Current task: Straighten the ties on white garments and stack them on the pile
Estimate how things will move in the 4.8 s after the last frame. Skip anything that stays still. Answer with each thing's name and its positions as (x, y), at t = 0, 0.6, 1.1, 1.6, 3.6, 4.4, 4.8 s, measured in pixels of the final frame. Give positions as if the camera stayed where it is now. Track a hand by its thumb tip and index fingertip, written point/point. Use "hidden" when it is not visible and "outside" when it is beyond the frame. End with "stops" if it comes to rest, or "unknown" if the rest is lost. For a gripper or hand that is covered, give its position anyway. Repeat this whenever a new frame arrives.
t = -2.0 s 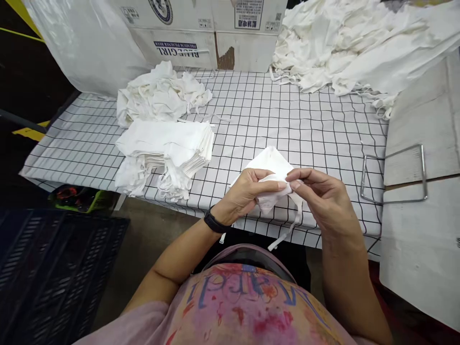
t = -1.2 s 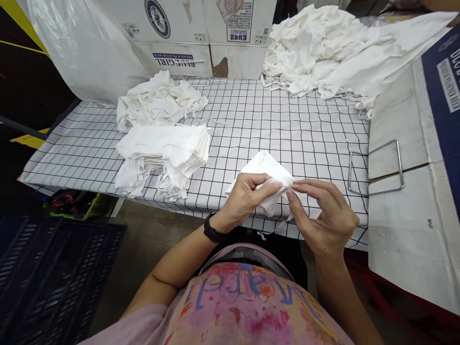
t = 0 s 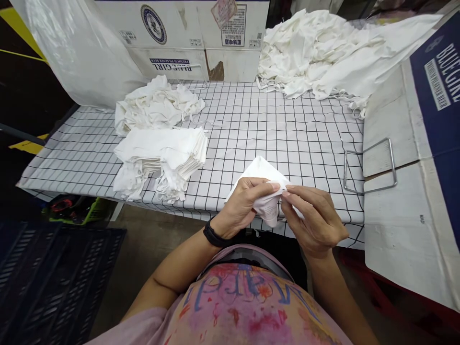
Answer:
white camisole with thin straps: (263, 184) (277, 204) (367, 301) outside outside outside outside
left hand: (284, 183)/(274, 200) (296, 188)/(283, 204) (398, 258)/(341, 258) outside outside outside/(390, 325) (366, 300)/(350, 291)
right hand: (285, 199)/(281, 198) (305, 193)/(299, 203) (457, 293)/(411, 293) unknown

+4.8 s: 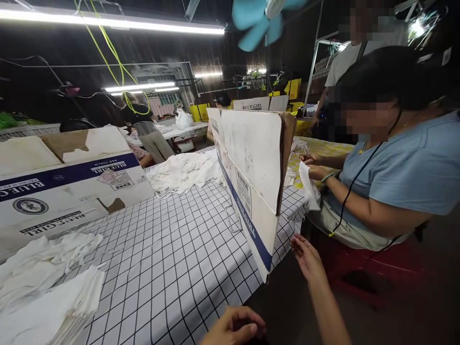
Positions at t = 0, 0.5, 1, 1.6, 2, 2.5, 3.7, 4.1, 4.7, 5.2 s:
white camisole with thin straps: (308, 187) (308, 187) (308, 187) (313, 221) (313, 234) (310, 220) (328, 283) outside (162, 322) outside
left hand: (258, 327)/(267, 330) (263, 326)/(270, 330) (261, 325)/(270, 329) (263, 337)/(270, 337) (261, 343)/(268, 343) outside outside (239, 302)/(259, 330) (104, 340)/(129, 334) outside
right hand: (294, 238)/(296, 235) (299, 242)/(300, 238) (297, 243)/(299, 239) (314, 234)/(322, 227) (329, 238)/(320, 238) (299, 227)/(302, 224) (359, 284)/(355, 292) outside (170, 285)/(166, 291) (79, 339)/(103, 334)

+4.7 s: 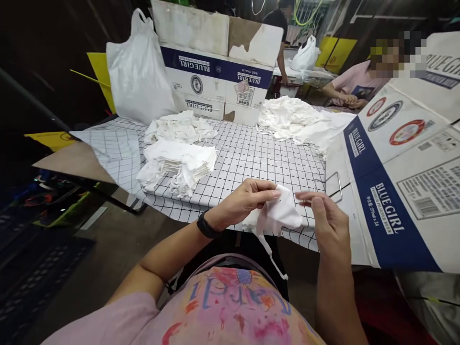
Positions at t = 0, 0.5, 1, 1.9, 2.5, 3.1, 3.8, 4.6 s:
white camisole with thin straps: (279, 211) (254, 204) (258, 183) (247, 178) (246, 182) (247, 184) (243, 180) (234, 183)
left hand: (285, 193)/(285, 201) (253, 180)/(256, 188) (231, 176)/(233, 177) (218, 170)/(226, 173) (217, 183)/(220, 186) (229, 173)/(231, 171) (219, 163)/(218, 167) (214, 157)/(213, 159)
right hand: (316, 198)/(300, 198) (255, 179)/(257, 187) (279, 153)/(281, 156) (271, 177)/(271, 177) (264, 194)/(265, 193) (257, 169)/(256, 169) (274, 175)/(270, 180) (259, 187)/(262, 190)

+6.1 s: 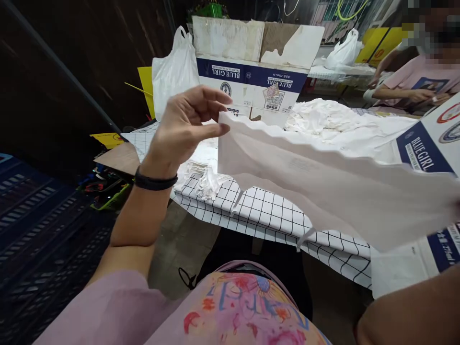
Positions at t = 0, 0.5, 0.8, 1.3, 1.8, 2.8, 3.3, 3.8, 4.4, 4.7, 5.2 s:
white camisole with thin straps: (323, 187) (305, 191) (279, 180) (276, 175) (277, 177) (279, 175) (281, 180) (278, 176) stops
left hand: (236, 125)/(233, 105) (247, 149)/(244, 140) (250, 162)/(253, 158) (284, 182)/(292, 181) (309, 219)/(314, 205) (304, 207)/(315, 199) (304, 209)/(314, 203) (281, 185)/(286, 185) (285, 182)/(286, 185) stops

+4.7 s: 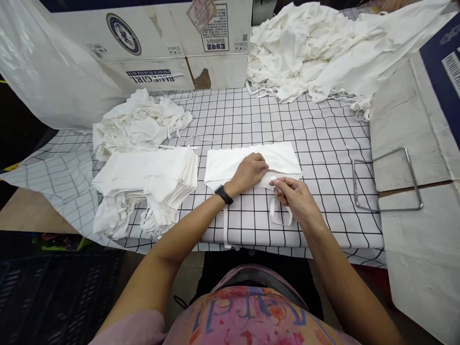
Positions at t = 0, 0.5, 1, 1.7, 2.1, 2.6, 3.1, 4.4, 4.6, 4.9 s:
white camisole with thin straps: (253, 165) (251, 165) (250, 165) (249, 166) (252, 168) (251, 173) (251, 174) (242, 187) (238, 188) (238, 187)
left hand: (267, 168)/(269, 171) (267, 170)/(265, 173) (266, 168)/(262, 176) (265, 167)/(261, 178) (246, 172)/(249, 167) (218, 233)/(220, 233) (227, 246)/(233, 249) (234, 244)/(237, 256) (222, 250)/(233, 249) (238, 255)/(243, 255)
right hand: (272, 180)/(270, 185) (267, 172)/(268, 179) (266, 173)/(273, 180) (270, 171)/(274, 178) (282, 185)/(288, 178) (231, 255)/(236, 254) (237, 261)/(241, 263) (248, 287)/(237, 286) (236, 263)/(239, 249) (232, 240)/(236, 233)

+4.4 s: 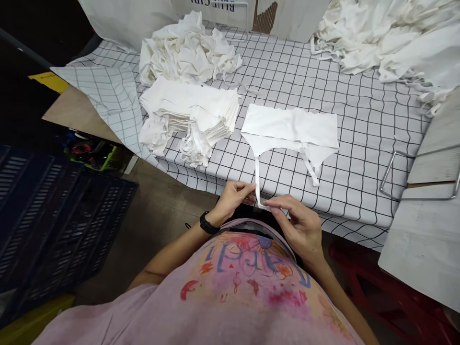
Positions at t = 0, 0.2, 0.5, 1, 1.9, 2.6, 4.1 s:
left hand: (259, 183)/(256, 196) (254, 180)/(259, 185) (267, 187)/(269, 189) (260, 138)/(268, 134) (269, 129)/(267, 134) (267, 128)/(264, 141) (256, 181)/(252, 184)
right hand: (273, 207)/(264, 204) (268, 188)/(269, 182) (266, 172)/(267, 172) (274, 141)/(275, 147) (273, 130)/(272, 135) (270, 133)/(272, 138) (311, 194)/(310, 198)

